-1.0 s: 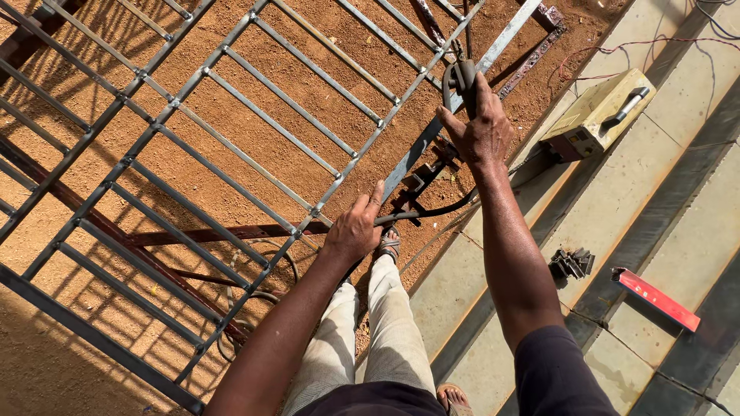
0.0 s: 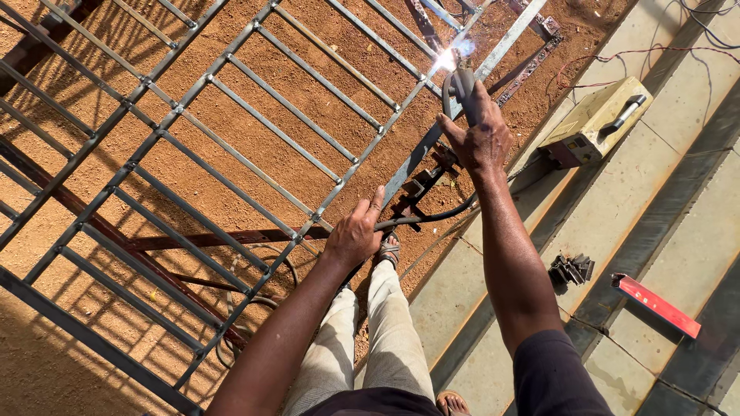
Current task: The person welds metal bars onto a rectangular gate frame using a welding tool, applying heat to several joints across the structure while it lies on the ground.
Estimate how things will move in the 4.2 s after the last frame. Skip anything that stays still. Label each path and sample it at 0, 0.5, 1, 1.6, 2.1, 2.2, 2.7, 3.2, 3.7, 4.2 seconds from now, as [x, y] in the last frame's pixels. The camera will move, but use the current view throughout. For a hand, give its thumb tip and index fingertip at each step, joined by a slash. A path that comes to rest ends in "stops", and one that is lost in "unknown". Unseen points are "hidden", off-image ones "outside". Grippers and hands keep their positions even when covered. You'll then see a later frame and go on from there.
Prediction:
black welding electrode holder: [465, 88] [464, 90] [464, 90] [459, 97] [449, 97] [449, 97] [449, 98] [448, 98] [448, 97] [458, 93]
right hand: [439, 120]/[480, 83] [438, 123]/[478, 85] [437, 123]/[477, 85] [437, 137]/[471, 93] [430, 136]/[464, 89] [428, 137]/[462, 89] [429, 139]/[462, 92] [429, 138]/[464, 93] [428, 138]/[462, 93] [435, 130]/[476, 88]

